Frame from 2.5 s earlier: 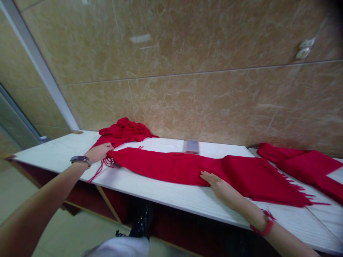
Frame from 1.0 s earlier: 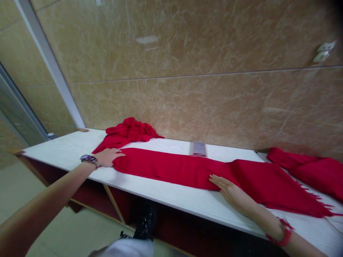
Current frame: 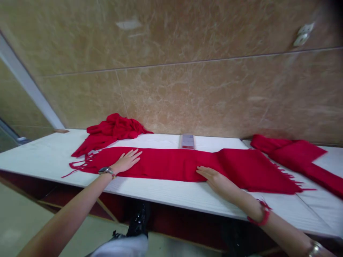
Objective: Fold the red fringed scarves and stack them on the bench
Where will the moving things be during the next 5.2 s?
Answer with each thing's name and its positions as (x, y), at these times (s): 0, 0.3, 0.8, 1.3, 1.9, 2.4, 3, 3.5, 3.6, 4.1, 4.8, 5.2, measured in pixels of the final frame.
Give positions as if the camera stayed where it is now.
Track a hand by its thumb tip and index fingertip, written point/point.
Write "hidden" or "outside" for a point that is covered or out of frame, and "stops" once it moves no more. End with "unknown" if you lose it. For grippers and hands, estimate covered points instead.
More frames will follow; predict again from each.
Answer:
red fringed scarf: (181, 165) (181, 165) (173, 157) (173, 162) (172, 163) (171, 162) (175, 162) (177, 162) (177, 162) (175, 162) (173, 160) (173, 160)
left hand: (139, 160)/(142, 154) (147, 156)/(149, 150) (197, 177)/(200, 166) (217, 168)/(213, 157) (225, 181)/(223, 167) (207, 179)/(219, 180) (203, 177)/(205, 178) (198, 179)/(201, 182) (199, 178)/(201, 181) (191, 180)/(196, 181) (180, 178)/(182, 177) (179, 178)/(180, 178)
right hand: (207, 180)/(194, 173) (211, 176)/(204, 165) (234, 168)/(229, 158) (225, 157)/(223, 150) (243, 166)/(236, 155) (244, 189)/(229, 180) (226, 186)/(221, 180) (217, 180)/(214, 181) (216, 180)/(214, 183) (210, 183)/(206, 183) (197, 180)/(199, 185) (192, 179)/(191, 181)

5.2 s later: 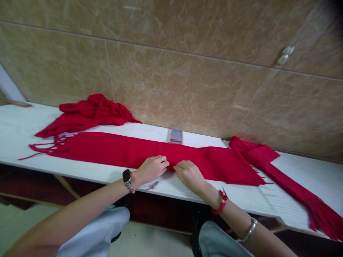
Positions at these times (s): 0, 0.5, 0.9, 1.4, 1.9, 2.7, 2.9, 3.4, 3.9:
red fringed scarf: (160, 151) (161, 153) (162, 154) (161, 152) (161, 152) (159, 152) (160, 152) (162, 154) (164, 157)
left hand: (164, 168)/(165, 169) (156, 166)/(157, 169) (148, 165)/(150, 166) (145, 165)/(145, 167) (138, 165)/(139, 167) (128, 162)/(131, 165) (127, 162)/(131, 165) (120, 163)/(129, 167) unknown
right hand: (176, 170)/(175, 172) (168, 170)/(168, 172) (165, 168)/(165, 171) (158, 167)/(158, 171) (153, 169)/(153, 172) (147, 165)/(145, 170) (144, 168)/(142, 169) (157, 169)/(151, 170) (183, 176)/(172, 172)

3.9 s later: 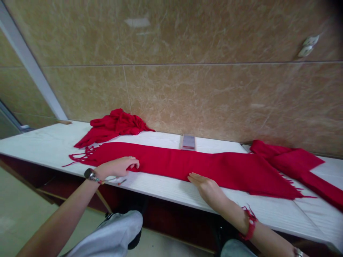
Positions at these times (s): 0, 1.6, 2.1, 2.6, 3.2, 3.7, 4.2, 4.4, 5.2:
red fringed scarf: (178, 163) (177, 164) (175, 165) (174, 166) (179, 164) (179, 163) (181, 162) (182, 161) (197, 147)
right hand: (199, 184)/(186, 179) (191, 167)/(190, 158) (192, 168)/(190, 163) (194, 170)/(190, 165) (190, 167)/(190, 157) (187, 173)/(183, 163) (186, 182)/(182, 180) (185, 178)/(181, 178) (209, 162)/(205, 164)

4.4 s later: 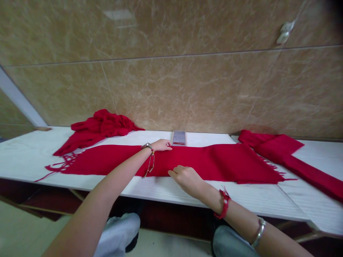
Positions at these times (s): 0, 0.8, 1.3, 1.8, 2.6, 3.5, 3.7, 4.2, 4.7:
red fringed scarf: (173, 159) (185, 143) (235, 154) (236, 162) (226, 153) (221, 158) stops
left hand: (171, 149)/(171, 149) (188, 127)/(187, 129) (244, 130)/(243, 132) (248, 141)/(245, 135) (211, 161)/(216, 161) (215, 173)/(222, 178) (216, 172)/(224, 177) (219, 175)/(230, 173) (220, 176)/(230, 175)
right hand: (175, 176)/(172, 177) (196, 157)/(193, 161) (288, 165)/(271, 160) (284, 172)/(267, 163) (268, 167)/(254, 160) (268, 173)/(262, 176) (270, 173)/(263, 177) (268, 173)/(257, 172) (262, 174)/(253, 174)

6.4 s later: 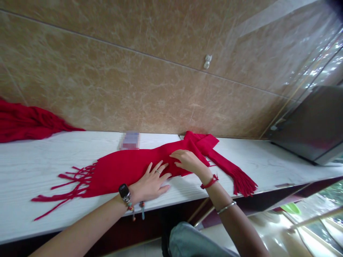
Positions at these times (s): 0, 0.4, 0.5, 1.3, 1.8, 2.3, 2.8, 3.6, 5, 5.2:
left hand: (169, 187)/(171, 175) (161, 154)/(164, 151) (161, 147)/(162, 145) (170, 145)/(170, 140) (174, 142)/(172, 137) (165, 148)/(165, 145) (167, 147)/(165, 140) (172, 170)/(172, 157) (178, 156)/(173, 146) (179, 157)/(172, 147)
right hand: (176, 162)/(169, 156) (180, 168)/(174, 159) (183, 170)/(176, 161) (193, 168)/(190, 171) (193, 166)/(191, 170) (188, 168)/(186, 169) (183, 170)/(182, 170) (177, 174)/(177, 175) (179, 149)/(176, 144) (185, 150)/(182, 147)

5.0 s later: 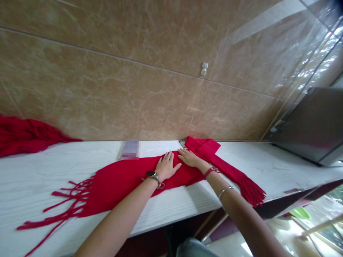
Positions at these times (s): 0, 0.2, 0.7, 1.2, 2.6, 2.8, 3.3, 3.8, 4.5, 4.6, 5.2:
red fringed scarf: (160, 168) (159, 169) (153, 172) (154, 172) (156, 171) (156, 171) (157, 172) (158, 173) (161, 173) stops
left hand: (181, 164)/(174, 153) (181, 165)/(173, 154) (140, 198)/(148, 183) (109, 196)/(120, 193) (102, 200)/(108, 201) (101, 200)/(106, 202) (102, 207)/(106, 208) (110, 203)/(117, 199) (95, 188)/(107, 180) (82, 180)/(92, 178) (106, 176)/(105, 174)
right hand: (180, 156)/(177, 151) (187, 156)/(184, 154) (161, 184)/(155, 176) (159, 187)/(154, 190) (145, 192)/(141, 191) (144, 189)/(145, 195) (138, 196)/(136, 197) (137, 192)/(139, 199) (137, 196)/(136, 200) (138, 195)/(136, 199) (137, 198)/(132, 198)

